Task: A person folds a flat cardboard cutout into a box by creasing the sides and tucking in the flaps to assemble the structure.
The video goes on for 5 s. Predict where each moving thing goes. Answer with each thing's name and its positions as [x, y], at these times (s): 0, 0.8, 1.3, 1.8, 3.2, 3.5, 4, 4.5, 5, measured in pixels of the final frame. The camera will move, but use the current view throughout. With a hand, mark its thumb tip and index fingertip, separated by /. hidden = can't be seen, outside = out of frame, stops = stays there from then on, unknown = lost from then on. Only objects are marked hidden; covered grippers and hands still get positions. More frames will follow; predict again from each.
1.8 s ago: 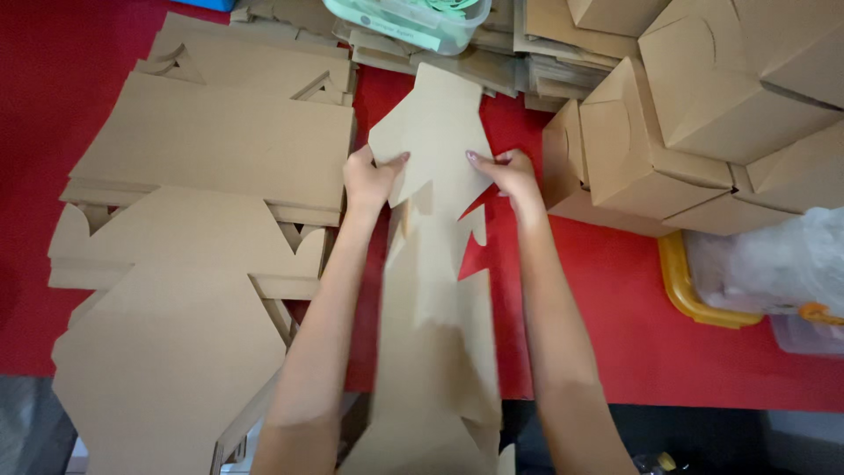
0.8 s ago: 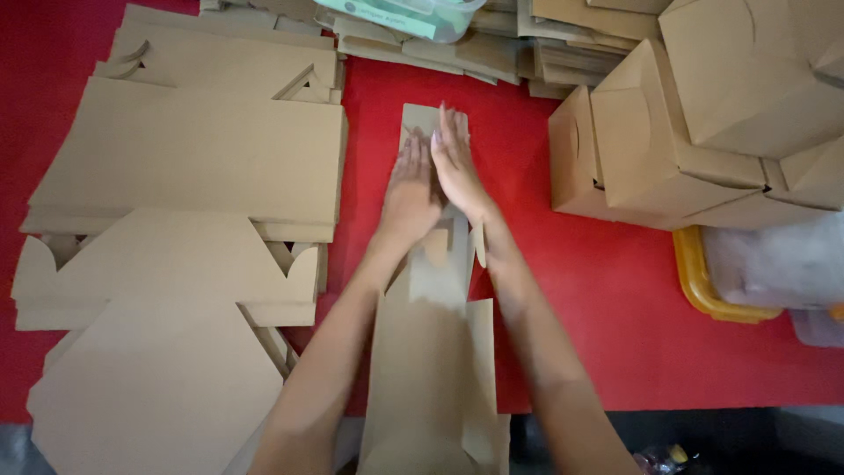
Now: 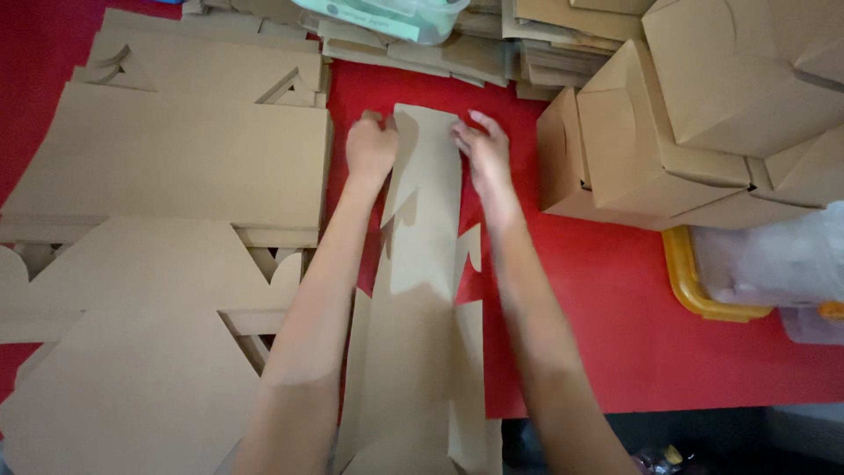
brown cardboard box cutout: [419, 290] [425, 283] [424, 296] [414, 311] [423, 311] [427, 287] [425, 275] [418, 274] [425, 263]
left hand: [390, 118]/[381, 120] [413, 95]/[425, 100] [432, 119]/[413, 97] [381, 218]/[383, 193] [471, 368]/[464, 374] [447, 324]/[443, 336] [474, 315]/[461, 333] [478, 310]/[471, 322] [490, 304]/[476, 318]
right hand: [457, 124]/[473, 111] [482, 97]/[464, 97] [474, 117]/[465, 94] [506, 330]/[506, 276] [506, 302]/[482, 273] [485, 277]/[479, 270] [496, 241]/[499, 234] [491, 260]/[491, 228] [501, 241]/[498, 209]

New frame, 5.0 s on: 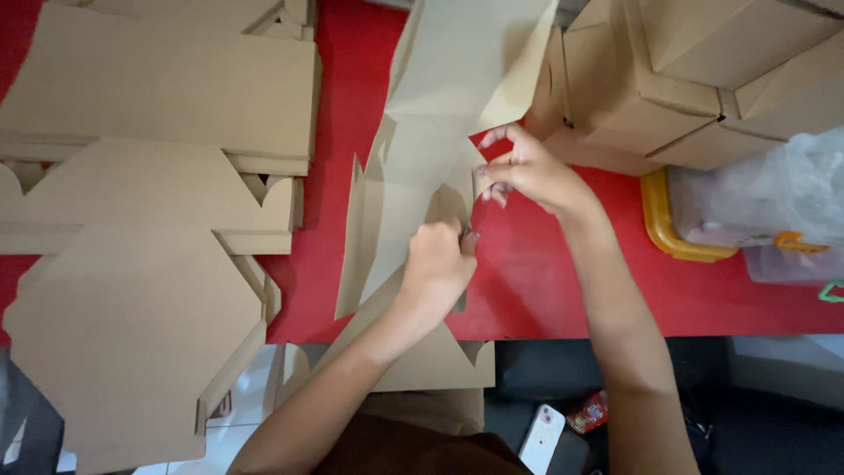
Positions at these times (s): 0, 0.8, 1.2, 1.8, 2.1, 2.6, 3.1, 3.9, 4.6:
brown cardboard box cutout: [411, 195] [410, 193] [402, 189] [392, 190] [390, 188] [386, 199] [392, 187] [393, 195] [404, 192]
left hand: [472, 233]/[460, 248] [468, 222]/[453, 237] [467, 222]/[454, 238] [461, 225]/[450, 239] [449, 217]/[438, 232] [437, 263]/[430, 269] [433, 233]/[421, 271] [451, 245]/[446, 272] [458, 247]/[452, 260]
right hand: [484, 174]/[482, 143] [479, 176]/[479, 138] [466, 161]/[467, 171] [467, 174]/[463, 179] [454, 190]/[452, 189] [437, 182]/[444, 200] [458, 371]/[454, 380] [483, 289]/[469, 290] [499, 261]/[490, 266]

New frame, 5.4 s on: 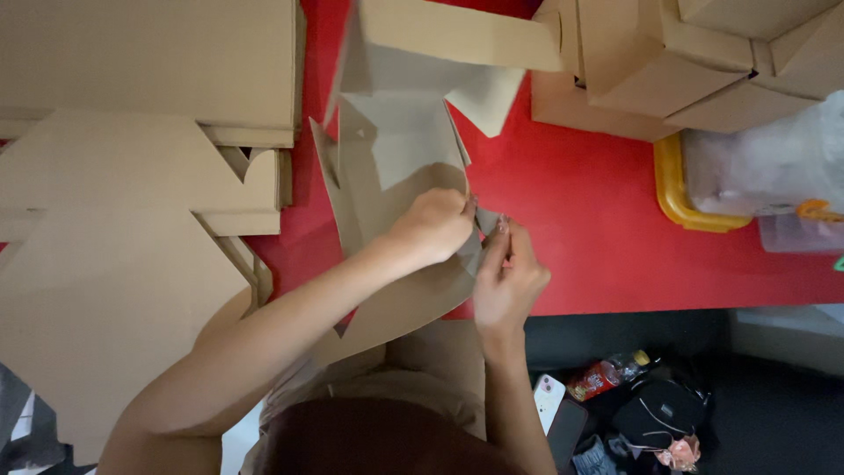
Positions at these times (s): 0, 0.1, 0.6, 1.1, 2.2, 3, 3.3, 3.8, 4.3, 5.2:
brown cardboard box cutout: [402, 172] [399, 171] [405, 165] [409, 160] [411, 202] [413, 195] [411, 196] [416, 193] [406, 173] [408, 158]
left hand: [468, 220]/[464, 229] [469, 212]/[468, 226] [465, 213]/[467, 226] [484, 178]/[474, 216] [439, 148]/[429, 174] [448, 152]/[446, 166] [457, 155]/[446, 167] [454, 168]/[453, 156] [343, 206]/[335, 208] [340, 187]/[340, 201]
right hand: [506, 229]/[492, 228] [510, 223]/[497, 224] [510, 210]/[495, 213] [501, 209]/[502, 207] [489, 192]/[483, 184] [483, 185]/[475, 189] [469, 192]/[467, 198] [482, 209]/[482, 213] [478, 151]/[480, 131] [460, 198]/[452, 199]

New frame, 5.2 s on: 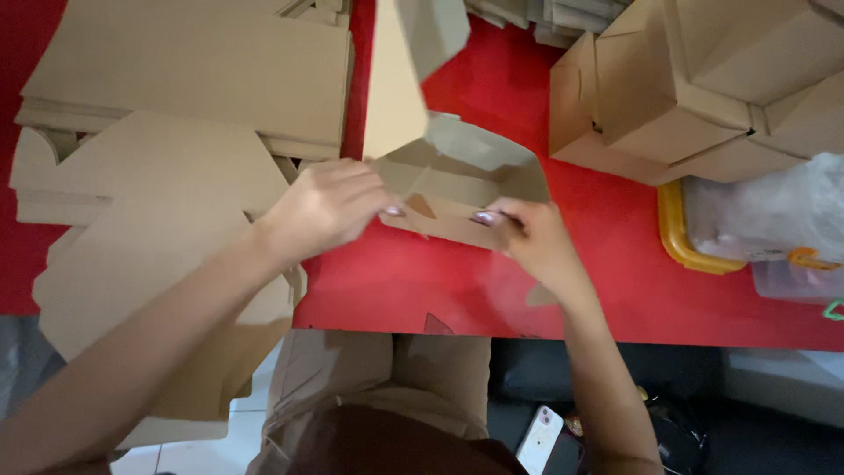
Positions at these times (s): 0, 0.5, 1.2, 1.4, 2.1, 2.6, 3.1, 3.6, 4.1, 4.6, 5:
brown cardboard box cutout: [448, 178] [443, 178] [444, 157] [453, 157] [463, 157] [472, 169] [486, 170] [485, 167] [483, 163] [486, 150] [483, 136]
left hand: [393, 198]/[387, 211] [404, 186]/[387, 194] [432, 225]/[434, 208] [427, 208]/[427, 200] [430, 190]/[440, 190] [438, 198]/[447, 200] [466, 211]/[464, 218] [470, 212]/[461, 216] [448, 197]/[457, 197] [445, 205]/[448, 213] [444, 197]/[446, 203]
right hand: [489, 219]/[481, 220] [466, 208]/[465, 218] [450, 213]/[435, 216] [537, 244]/[494, 227] [483, 219]/[492, 228] [497, 230]/[504, 239] [500, 242]/[505, 244] [505, 225]/[503, 230] [493, 212]/[491, 212] [494, 208]/[493, 212] [489, 193]/[485, 196]

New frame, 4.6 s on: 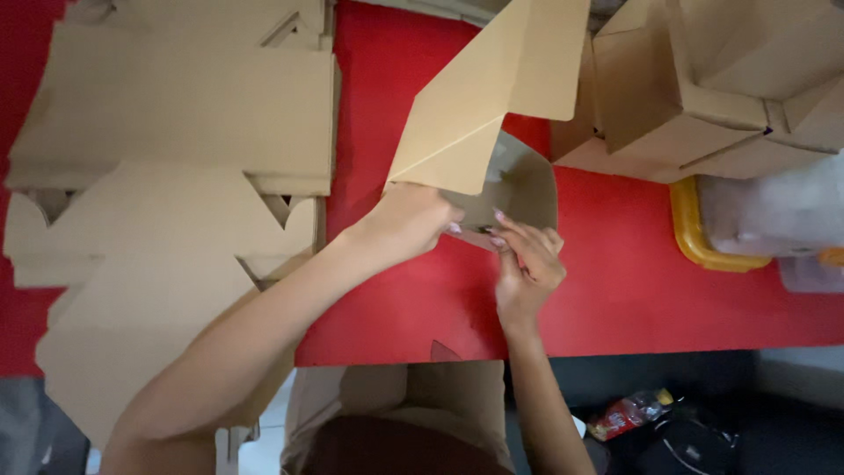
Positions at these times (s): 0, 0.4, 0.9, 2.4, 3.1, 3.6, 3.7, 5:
brown cardboard box cutout: [481, 169] [478, 155] [474, 155] [437, 175] [439, 192] [440, 213] [429, 210] [431, 228]
left hand: [444, 226]/[447, 233] [442, 218]/[445, 223] [443, 208]/[442, 214] [401, 204]/[369, 185] [388, 173]/[377, 181] [409, 177]/[432, 131] [383, 191]/[419, 137] [404, 242]/[403, 188]
right hand: [493, 230]/[492, 234] [487, 215]/[483, 219] [483, 212]/[477, 209] [414, 263]/[401, 252] [538, 186]/[630, 133] [488, 206]/[485, 147] [512, 225]/[487, 154] [446, 337]/[499, 192]

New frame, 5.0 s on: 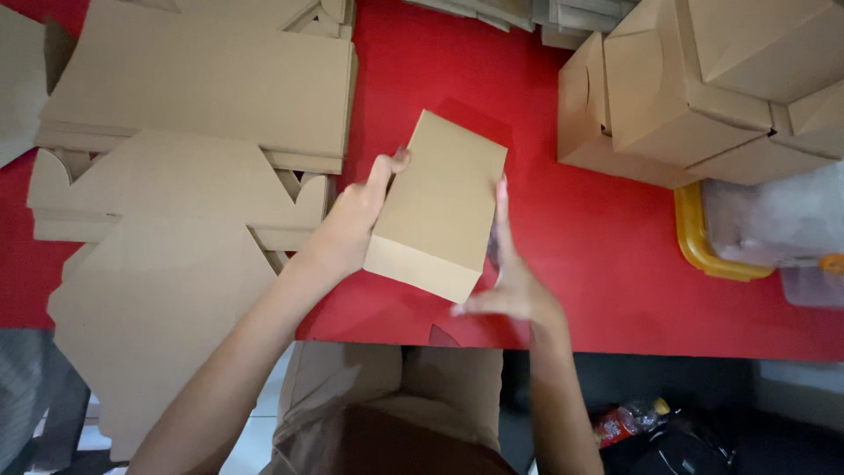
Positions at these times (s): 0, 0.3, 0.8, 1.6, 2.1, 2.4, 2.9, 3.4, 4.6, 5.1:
brown cardboard box cutout: [438, 207] [440, 207] [440, 199] [441, 191] [436, 189] [431, 184] [425, 180] [425, 182] [420, 189] [424, 192]
left hand: [411, 219]/[413, 166] [402, 225]/[412, 173] [393, 228]/[425, 162] [396, 266]/[414, 169] [395, 271]/[412, 164] [412, 271]/[428, 181] [407, 250]/[419, 185] [406, 234]/[418, 192] [399, 175]/[379, 158] [432, 218]/[373, 143]
right hand: [447, 316]/[507, 177] [456, 297]/[509, 192] [448, 258]/[506, 191] [481, 255]/[497, 192] [466, 242]/[497, 189] [448, 262]/[486, 192] [456, 260]/[476, 183] [434, 272]/[447, 204] [480, 206]/[473, 172] [435, 247]/[470, 200]

